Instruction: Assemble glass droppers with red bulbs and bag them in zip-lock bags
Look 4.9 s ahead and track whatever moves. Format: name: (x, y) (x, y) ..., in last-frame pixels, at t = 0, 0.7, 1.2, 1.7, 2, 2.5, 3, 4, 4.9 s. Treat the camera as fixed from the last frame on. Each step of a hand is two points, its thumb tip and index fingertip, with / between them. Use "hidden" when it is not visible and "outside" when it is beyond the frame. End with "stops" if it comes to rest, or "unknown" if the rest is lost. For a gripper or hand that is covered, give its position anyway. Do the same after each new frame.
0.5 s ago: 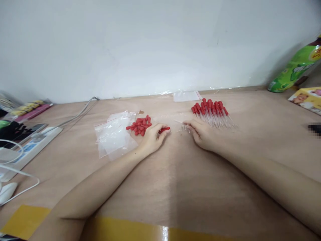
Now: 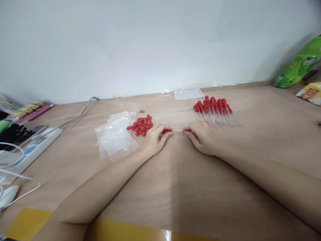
red rubber bulb: (167, 131) (170, 134) (168, 133) (170, 135) (170, 135) (171, 138) (173, 136) (222, 107) hidden
glass dropper tube: (180, 131) (181, 134) (179, 132) (181, 133) (181, 134) (181, 137) (181, 135) (226, 117) hidden
left hand: (171, 133)/(171, 130) (173, 136)/(174, 134) (174, 136)/(173, 132) (173, 137)/(175, 136) (175, 138)/(175, 135) (176, 141)/(177, 138) (176, 139)/(178, 133) (149, 121)/(151, 124) (153, 121)/(153, 123)
right hand: (188, 134)/(184, 133) (187, 134)/(184, 135) (184, 135)/(182, 134) (188, 132)/(186, 136) (186, 134)/(186, 137) (184, 137)/(183, 139) (183, 136)/(182, 136) (218, 109)/(217, 112) (193, 115)/(198, 119)

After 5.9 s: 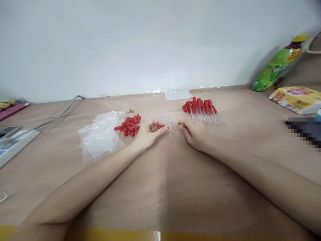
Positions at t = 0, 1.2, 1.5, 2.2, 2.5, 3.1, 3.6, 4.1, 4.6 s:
red rubber bulb: (162, 127) (165, 134) (163, 136) (170, 122) (187, 105) hidden hidden hidden hidden
glass dropper tube: (176, 124) (174, 134) (174, 135) (181, 129) (193, 115) hidden hidden hidden hidden
red rubber bulb: hidden hidden hidden hidden hidden hidden hidden (132, 106) (165, 134)
glass dropper tube: hidden hidden hidden hidden hidden hidden (183, 121) (186, 113) (180, 129)
glass dropper with red bulb: hidden hidden hidden hidden hidden (182, 114) (178, 114) (173, 114) (173, 114)
left hand: (167, 128)/(163, 126) (167, 135)/(168, 136) (169, 138)/(169, 136) (162, 129)/(162, 117) (137, 117)/(135, 116) (136, 119)/(136, 119) (139, 115)/(134, 114) (140, 106)/(139, 111) (169, 136)/(168, 134)
right hand: (181, 128)/(177, 126) (180, 134)/(176, 134) (180, 134)/(177, 136) (182, 129)/(184, 132) (186, 108)/(190, 115) (184, 113)/(187, 116) (186, 118)/(187, 122) (188, 117)/(188, 116) (187, 133)/(183, 131)

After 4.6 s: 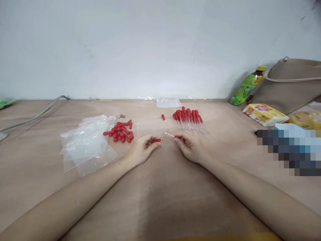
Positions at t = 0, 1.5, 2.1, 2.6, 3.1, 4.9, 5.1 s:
glass dropper tube: (171, 136) (166, 144) (166, 144) (165, 146) (164, 143) hidden hidden
pile of red rubber bulbs: (120, 132) (120, 132) (120, 132) (120, 132) (120, 132) hidden (137, 128)
right hand: (176, 140)/(173, 138) (170, 143)/(170, 150) (171, 143)/(169, 145) (168, 145)/(169, 149) (167, 143)/(168, 146) (172, 125)/(172, 129) (174, 125)/(177, 130)

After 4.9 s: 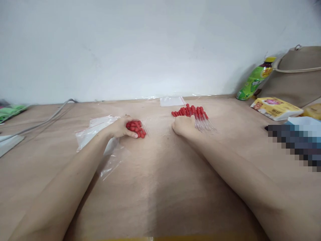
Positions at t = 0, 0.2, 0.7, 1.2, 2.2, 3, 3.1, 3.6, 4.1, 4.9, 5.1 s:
red rubber bulb: hidden hidden (132, 114) (125, 118) (160, 142) (162, 148) (161, 148) (160, 149) (161, 144) (182, 115) hidden
glass dropper tube: hidden (176, 121) (182, 128) (184, 131) (172, 142) (172, 147) (171, 148) (170, 148) (170, 145) hidden hidden
right hand: (176, 123)/(177, 127) (179, 123)/(181, 128) (185, 130)/(186, 133) (185, 131)/(185, 133) (178, 145)/(177, 145) (177, 145)/(174, 147) (177, 146)/(174, 147) (172, 147)/(175, 150) (175, 145)/(175, 147) (181, 119)/(184, 122) (179, 119)/(184, 123)

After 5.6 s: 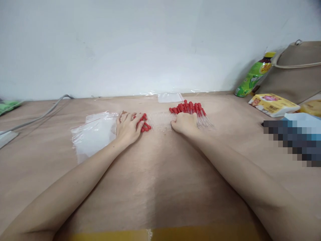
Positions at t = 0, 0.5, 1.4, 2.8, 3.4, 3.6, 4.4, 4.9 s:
red rubber bulb: hidden (134, 123) (158, 137) (158, 137) (159, 141) (159, 142) (182, 108) hidden
glass dropper tube: hidden (173, 115) (168, 137) (169, 137) (169, 140) (169, 141) (186, 117) hidden
left hand: (143, 122)/(144, 117) (141, 119)/(144, 120) (160, 139)/(163, 136) (162, 139)/(163, 137) (163, 144)/(165, 141) (163, 143)/(165, 140) (163, 142)/(164, 142) (162, 140)/(165, 134)
right hand: (175, 120)/(178, 123) (175, 115)/(177, 121) (176, 140)/(170, 137) (176, 136)/(171, 137) (173, 140)/(170, 141) (172, 141)/(169, 142) (182, 110)/(184, 116) (175, 115)/(178, 116)

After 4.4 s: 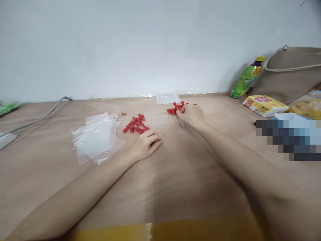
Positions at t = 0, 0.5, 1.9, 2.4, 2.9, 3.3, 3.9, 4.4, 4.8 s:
red rubber bulb: hidden hidden (151, 124) (158, 137) (159, 140) (161, 146) (158, 145) (158, 144) (186, 111)
glass dropper tube: hidden hidden (175, 122) (170, 136) (169, 140) (169, 145) (168, 144) (167, 143) (191, 120)
left hand: (162, 142)/(162, 142) (161, 140)/(163, 134) (152, 128)/(152, 126) (161, 139)/(162, 136) (161, 141)/(164, 141) (163, 148)/(166, 148) (163, 146)/(164, 146) (162, 145)/(164, 143) (157, 141)/(157, 137)
right hand: (180, 111)/(181, 116) (173, 115)/(176, 117) (179, 128)/(175, 124) (176, 139)/(173, 138) (175, 141)/(171, 142) (174, 144)/(171, 146) (171, 143)/(170, 145) (169, 143)/(171, 147) (182, 113)/(183, 118)

